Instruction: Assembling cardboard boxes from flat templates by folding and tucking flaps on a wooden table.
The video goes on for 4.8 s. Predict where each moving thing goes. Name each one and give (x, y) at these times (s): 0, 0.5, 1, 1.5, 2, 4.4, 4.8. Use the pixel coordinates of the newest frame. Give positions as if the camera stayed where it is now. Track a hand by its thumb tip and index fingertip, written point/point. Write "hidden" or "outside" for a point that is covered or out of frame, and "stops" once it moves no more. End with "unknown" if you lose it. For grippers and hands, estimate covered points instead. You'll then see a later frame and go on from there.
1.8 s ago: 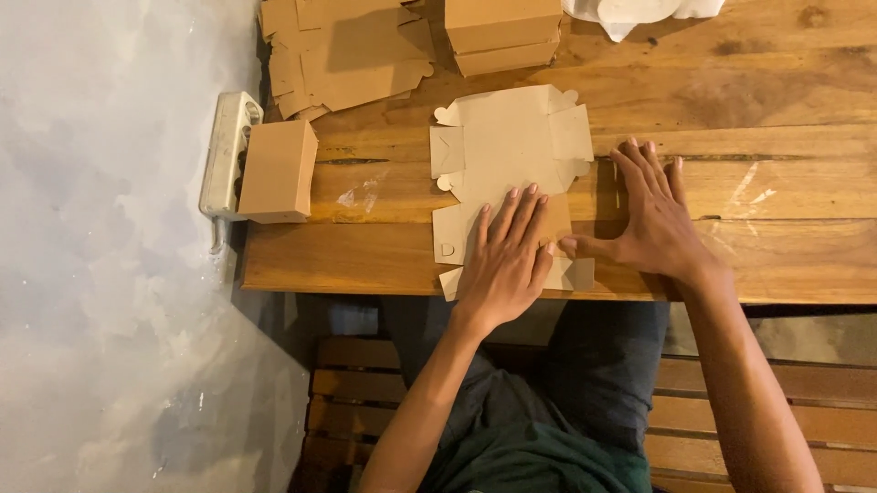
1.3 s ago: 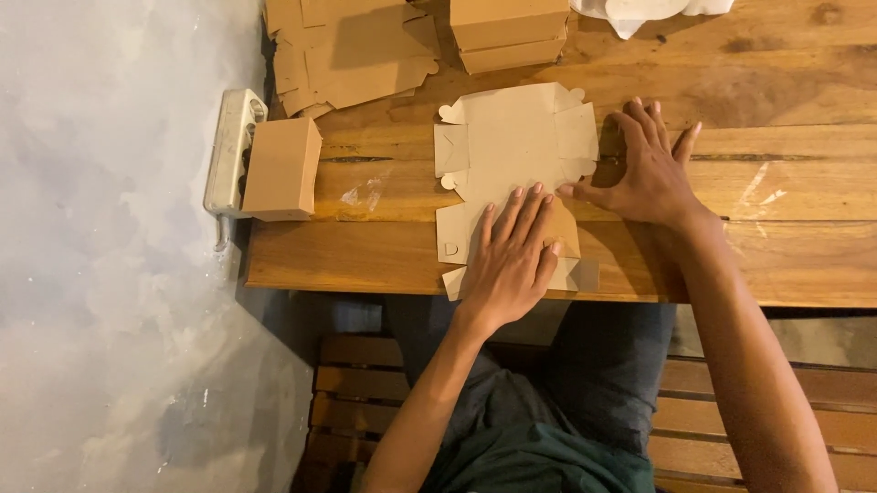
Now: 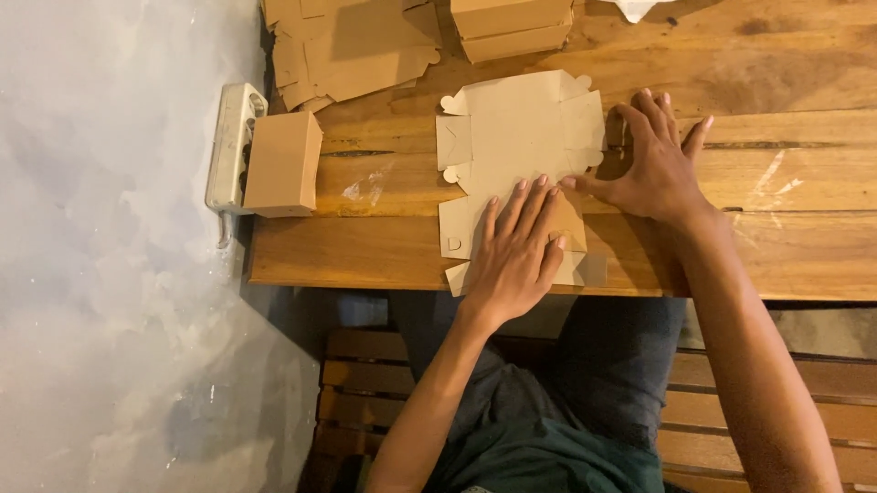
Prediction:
right hand: (568, 183)/(620, 106) (569, 249)/(618, 154) (569, 229)/(617, 150) (565, 191)/(612, 127) (575, 248)/(618, 176) unknown

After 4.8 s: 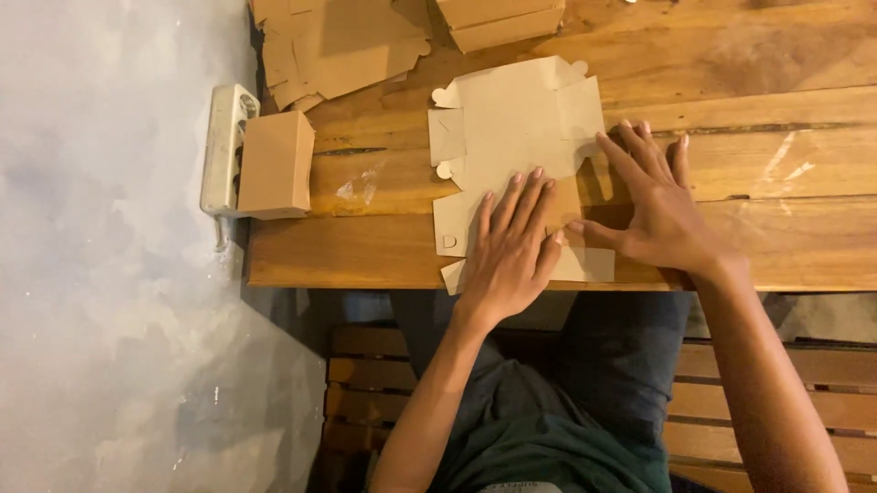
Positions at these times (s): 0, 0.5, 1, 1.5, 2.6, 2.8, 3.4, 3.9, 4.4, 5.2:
flat die-cut cardboard box template: (517, 171) (517, 170) (516, 172) (517, 172) (518, 172) (508, 175) (503, 175) (554, 169) (560, 166) (566, 168)
left hand: (560, 234)/(552, 180) (560, 235)/(552, 181) (558, 236)/(551, 185) (558, 236)/(551, 185) (505, 236)/(502, 193) (439, 234)/(411, 193) (455, 239)/(436, 190) (513, 237)/(513, 220) (518, 214)/(515, 171) (518, 214)/(516, 170)
right hand: (576, 228)/(596, 134) (573, 210)/(608, 119) (567, 189)/(611, 106) (572, 247)/(612, 137) (578, 235)/(599, 146) (575, 220)/(577, 177) (482, 263)/(478, 229) (552, 257)/(515, 206) (554, 258)/(518, 215) (554, 261)/(522, 215)

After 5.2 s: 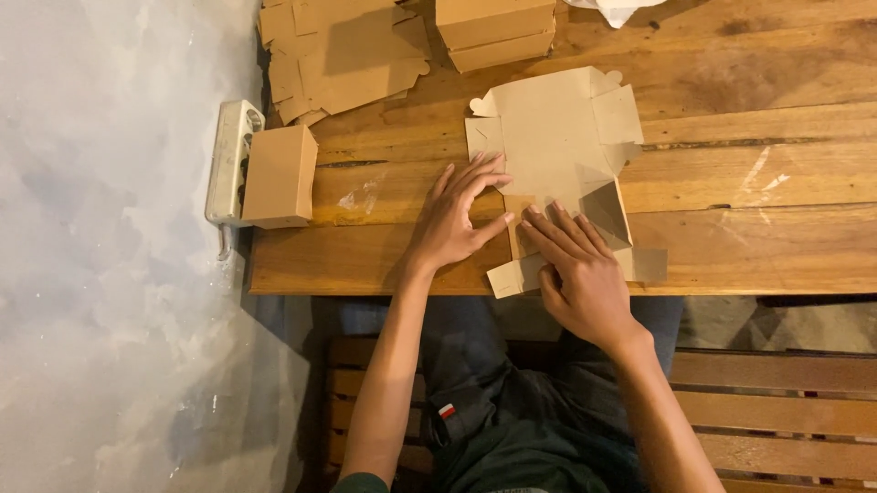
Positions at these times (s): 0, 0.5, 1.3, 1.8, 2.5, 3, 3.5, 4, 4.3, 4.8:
left hand: (515, 223)/(512, 181) (520, 244)/(513, 184) (520, 248)/(513, 182) (515, 222)/(511, 180) (513, 222)/(509, 181) (514, 224)/(509, 183) (515, 224)/(510, 183) (517, 226)/(507, 178) (516, 225)/(509, 177) (513, 232)/(508, 178)
right hand: (550, 267)/(518, 224) (549, 267)/(518, 225) (550, 267)/(519, 225) (520, 289)/(504, 237) unknown

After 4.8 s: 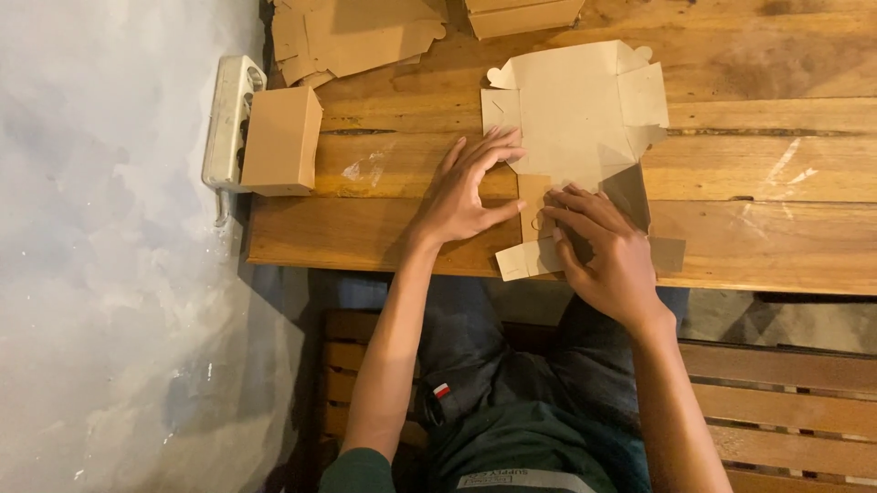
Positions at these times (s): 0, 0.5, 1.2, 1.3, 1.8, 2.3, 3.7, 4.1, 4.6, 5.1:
flat die-cut cardboard box template: (578, 159) (580, 160) (579, 160) (580, 160) (584, 181) (566, 225) (533, 242) stops
left hand: (527, 213)/(525, 156) (528, 215)/(528, 156) (528, 194)/(523, 157) (526, 188)/(524, 158) (513, 224)/(516, 211) (482, 198)/(467, 186) (573, 254)/(568, 173) (567, 252)/(571, 188) stops
right hand: (557, 232)/(544, 212) (557, 232)/(546, 213) (557, 232)/(545, 212) (558, 232)/(544, 211) (676, 224)/(631, 196) (698, 211)/(682, 235) (584, 204)/(582, 175) (578, 231)/(608, 147) (584, 192)/(615, 115) (583, 171)/(615, 109)

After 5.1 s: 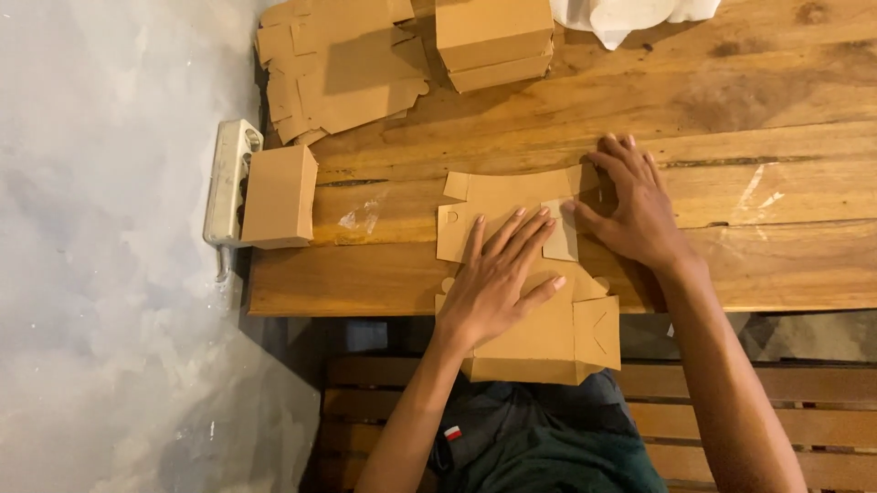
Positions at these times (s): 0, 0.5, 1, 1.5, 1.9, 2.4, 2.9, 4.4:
left hand: (560, 284)/(553, 225) (560, 282)/(553, 224) (559, 283)/(551, 223) (561, 275)/(549, 216) (572, 268)/(553, 217) (569, 271)/(551, 218) (545, 254)/(543, 220) (470, 211)/(469, 169)
right hand: (566, 210)/(589, 152) (559, 260)/(600, 176) (559, 221)/(590, 142) (566, 223)/(592, 141) (568, 265)/(588, 179) (563, 197)/(588, 134) (564, 254)/(578, 170) (535, 254)/(494, 231)

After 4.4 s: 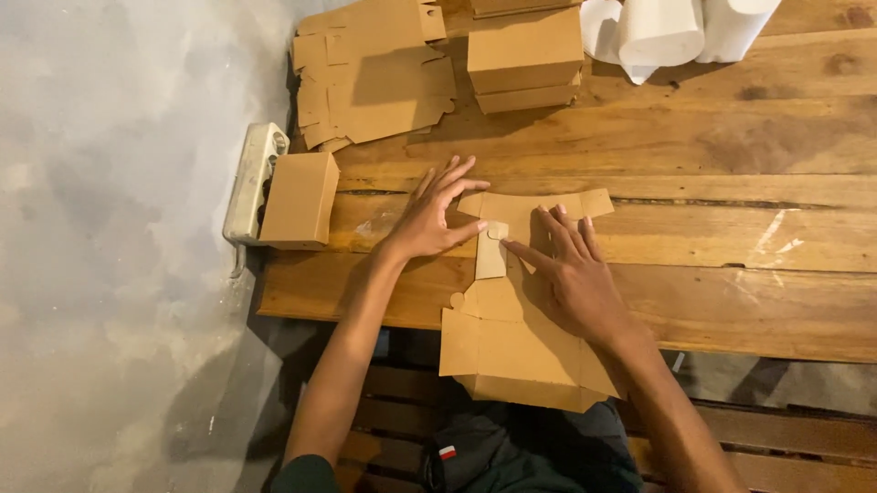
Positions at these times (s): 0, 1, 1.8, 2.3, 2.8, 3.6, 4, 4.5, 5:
left hand: (487, 230)/(489, 189) (483, 260)/(479, 196) (484, 274)/(478, 210) (484, 233)/(473, 179) (485, 246)/(471, 186) (484, 241)/(466, 184) (484, 241)/(466, 185) (482, 271)/(462, 207) (485, 225)/(463, 170)
right hand: (548, 277)/(509, 252) (525, 277)/(503, 244) (526, 276)/(497, 250) (525, 274)/(499, 254) (539, 271)/(503, 253) (550, 276)/(512, 246) (563, 273)/(521, 240) (574, 272)/(532, 226) (600, 254)/(601, 196)

